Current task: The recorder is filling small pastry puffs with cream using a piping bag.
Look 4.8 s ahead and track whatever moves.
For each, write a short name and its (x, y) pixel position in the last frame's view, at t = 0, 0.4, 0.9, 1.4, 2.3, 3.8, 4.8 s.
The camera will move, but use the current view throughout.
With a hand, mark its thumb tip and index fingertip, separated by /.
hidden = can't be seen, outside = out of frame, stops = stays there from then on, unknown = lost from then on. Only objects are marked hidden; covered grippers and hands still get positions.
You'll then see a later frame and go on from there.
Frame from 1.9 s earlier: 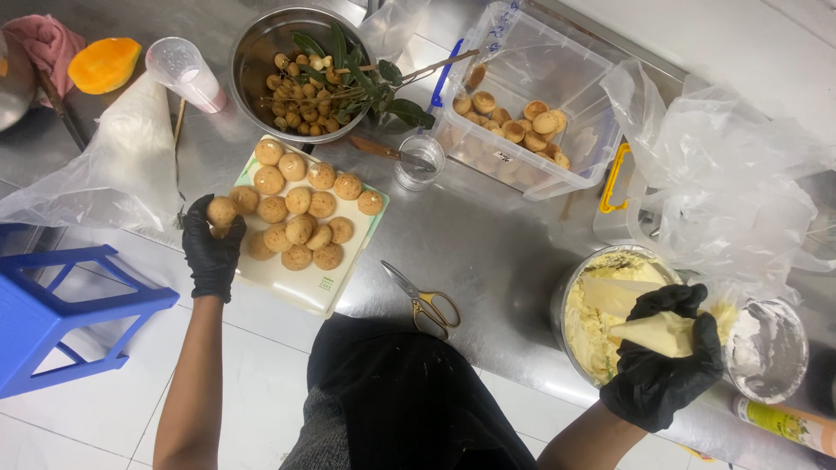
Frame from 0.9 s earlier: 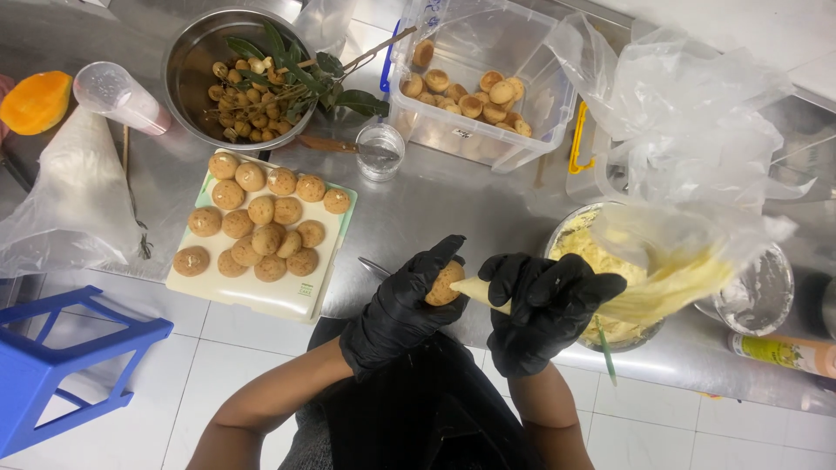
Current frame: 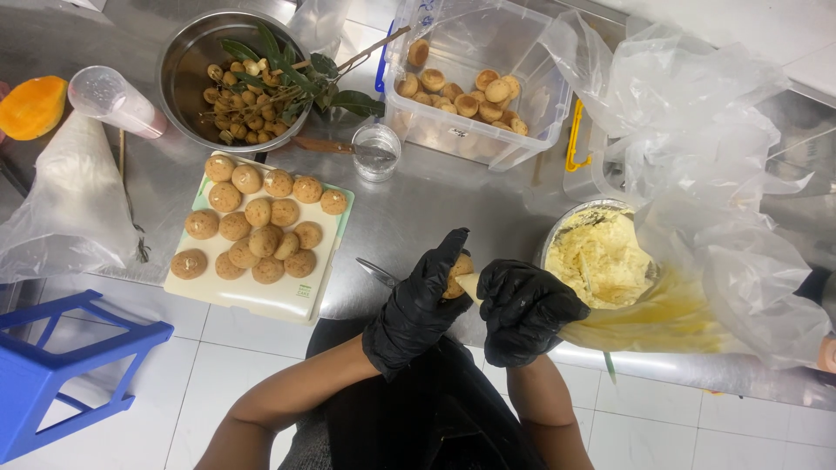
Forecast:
piping bag of yellow cream: (594, 320) (587, 283) (544, 243) (569, 250) (529, 233) (524, 229) (506, 244)
round pastry puff: (457, 274) (455, 267) (453, 261) (458, 263) (446, 248) (428, 266) (202, 249)
left hand: (465, 301)/(461, 234) (465, 284)/(458, 230) (454, 287)/(449, 228) (461, 287)/(463, 231) (456, 269)/(446, 220) (440, 293)/(440, 245) (211, 254)/(180, 237)
right hand: (592, 312)/(516, 318) (562, 275)/(509, 291) (535, 220)/(512, 223) (567, 256)/(515, 270) (528, 209)/(502, 224) (531, 221)/(499, 226) (467, 279)/(463, 268)

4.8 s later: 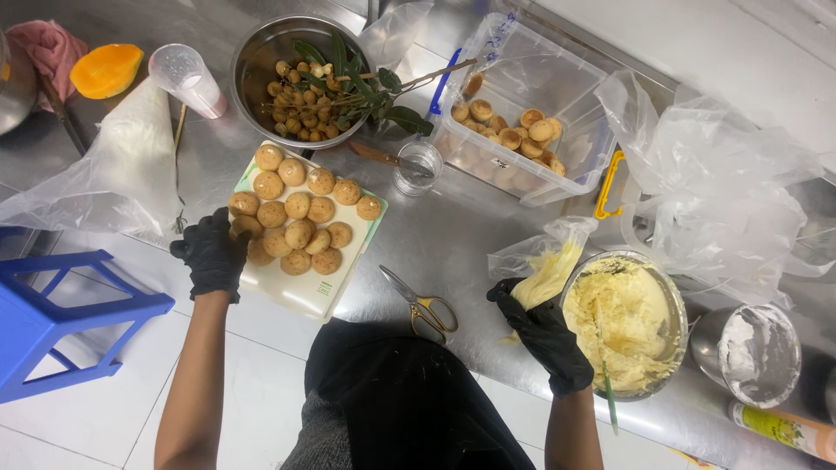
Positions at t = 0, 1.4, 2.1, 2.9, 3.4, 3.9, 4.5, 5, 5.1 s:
piping bag of yellow cream: (546, 274) (550, 271) (543, 325) (490, 313) (495, 298) (495, 291) (490, 294) (508, 286) (520, 275)
green-handled spatula: (605, 371) (605, 371) (605, 371) (605, 371) (604, 346) (653, 321) (592, 324) (612, 341) (621, 350)
round pastry puff: (244, 228) (299, 234) stops
left hand: (252, 235)/(228, 214) (519, 261)/(534, 263) (526, 270)/(547, 277) (483, 286)/(501, 289) (498, 275)/(513, 281) (489, 287)/(498, 288) (466, 293)/(466, 293) (513, 293)/(521, 284) (520, 294)/(528, 283)
right hand: (502, 301)/(499, 290) (573, 326)/(569, 313) (608, 356)/(579, 313) (570, 349)/(551, 323) (614, 372)/(609, 376) (666, 350)/(667, 333) (611, 347)/(593, 339) (618, 393)/(616, 373) (627, 407)/(635, 383)

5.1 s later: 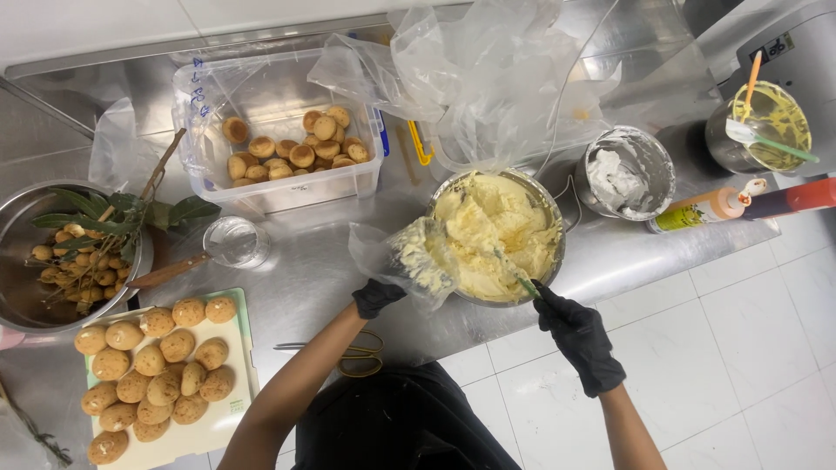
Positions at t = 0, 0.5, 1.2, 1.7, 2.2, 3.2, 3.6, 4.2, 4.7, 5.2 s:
piping bag of yellow cream: (413, 258) (433, 253) (410, 248) (398, 265) (396, 266) (410, 285) (420, 276) (409, 274) (425, 270) (410, 282)
green-handled spatula: (512, 269) (488, 305) (536, 251) (478, 246) (465, 274) (509, 302) (484, 265) (488, 264) (466, 322) (515, 264)
left hand: (423, 275)/(426, 260) (438, 272)/(432, 248) (415, 244)/(418, 234) (395, 251)/(406, 242) (390, 254)/(397, 242) (412, 291)/(418, 279) (405, 296)/(409, 285) (406, 266)/(410, 250) (412, 275)/(410, 245) (402, 284)/(398, 248)
right hand: (542, 315)/(537, 289) (543, 353)/(521, 308) (583, 307)/(578, 281) (497, 270)/(494, 258) (481, 305)/(473, 303) (559, 336)/(539, 312) (500, 272)/(491, 272) (503, 293)/(481, 286) (508, 361)/(501, 336) (554, 309)/(549, 296)

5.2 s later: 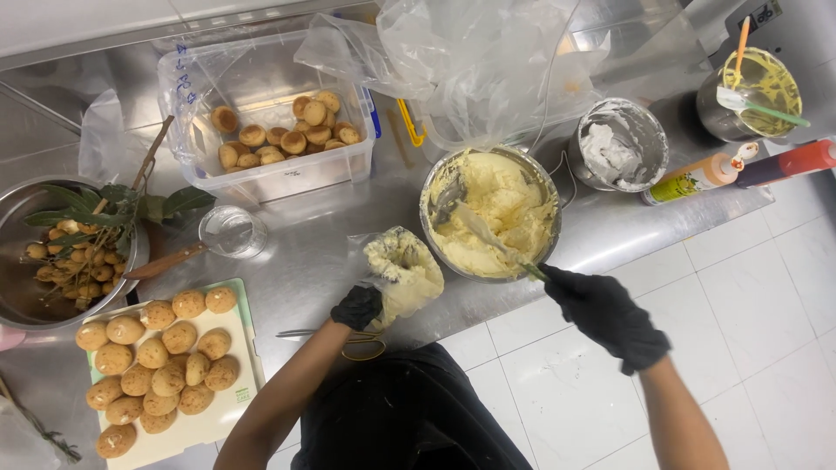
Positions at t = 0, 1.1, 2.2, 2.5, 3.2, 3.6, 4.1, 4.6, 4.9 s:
piping bag of yellow cream: (401, 274) (408, 259) (368, 286) (361, 270) (395, 276) (411, 291) (433, 268) (472, 242) (542, 193)
green-handled spatula: (503, 248) (450, 318) (473, 383) stops
left hand: (394, 276)/(388, 241) (408, 267)/(419, 236) (345, 302)/(339, 267) (303, 283)/(326, 264) (373, 259)/(378, 241) (419, 270)/(410, 227) (436, 288)/(435, 281) (406, 257)/(399, 212) (179, 278)/(194, 226)
right hand: (544, 292)/(538, 279) (510, 360)/(501, 337) (429, 251)/(417, 250) (431, 227)/(405, 209) (411, 240)/(412, 242) (414, 272)/(404, 248) (431, 209)/(414, 204) (509, 186)/(489, 213) (584, 147)/(561, 154)

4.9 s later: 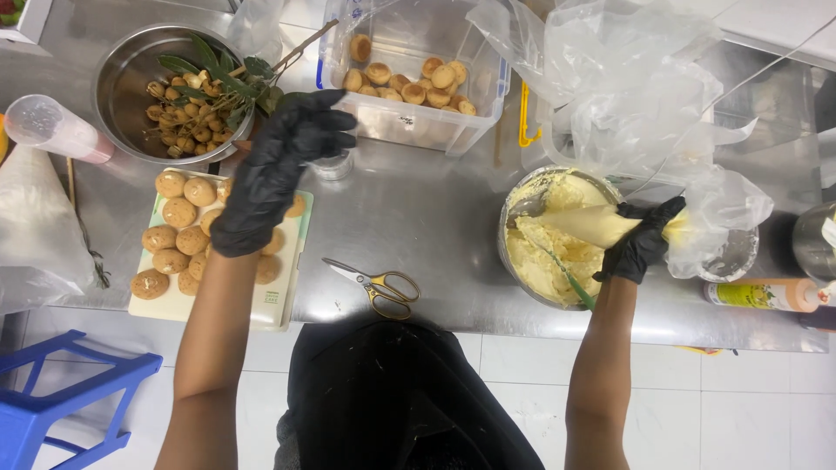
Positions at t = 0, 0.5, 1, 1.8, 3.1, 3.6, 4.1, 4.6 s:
piping bag of yellow cream: (611, 226) (588, 227) (611, 245) (588, 271) (519, 297) (516, 293) (522, 283) (521, 268)
round pastry puff: (214, 254) (214, 254) (213, 257) (255, 248) (419, 270) (426, 264) stops
left hand: (316, 139)/(340, 102) (187, 180)/(202, 165) (198, 262)/(185, 241) (272, 275)/(264, 224) (439, 297)/(424, 236) (444, 292)/(431, 230) stops
right hand: (674, 198)/(646, 198) (625, 199)/(624, 191) (679, 228)/(647, 233) (612, 264)/(632, 238) (613, 295)/(544, 331) (564, 291)/(545, 321) (563, 272)/(553, 292) (556, 242)/(549, 266)

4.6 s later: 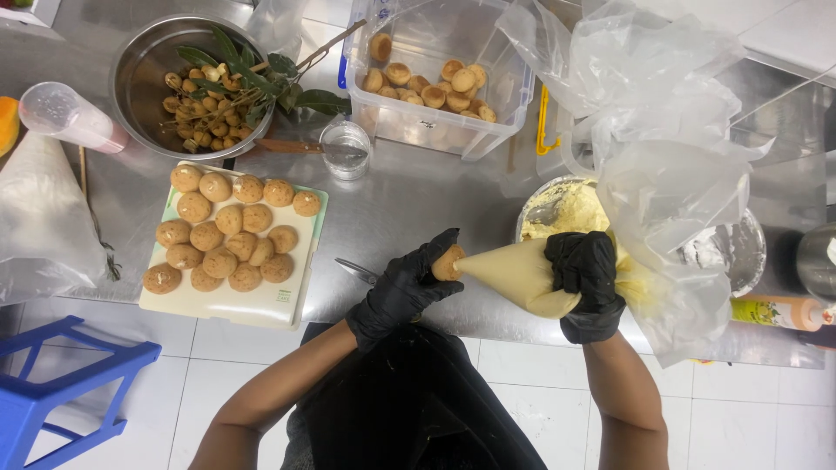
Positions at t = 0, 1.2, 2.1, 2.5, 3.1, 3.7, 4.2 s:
piping bag of yellow cream: (542, 277) (546, 253) (720, 303) (712, 304) (677, 301) (570, 274) (567, 282)
round pastry puff: (447, 262) (403, 259) (181, 181) (178, 183) (185, 187) stops
round pastry puff: (230, 219) (230, 219) (230, 219) (230, 219) (225, 215) (432, 277) (435, 271)
left hand: (458, 291)/(453, 231) (416, 283)/(423, 247) (214, 196)/(182, 177) (214, 206)/(180, 174) (244, 232)/(219, 199) (442, 304)/(446, 252) (451, 295)/(450, 250)
right hand: (580, 253)/(571, 276) (609, 219)/(589, 236) (767, 350)/(749, 345) (762, 350)/(744, 345) (753, 302)/(732, 296) (680, 256)/(641, 260) (699, 270)/(654, 275)

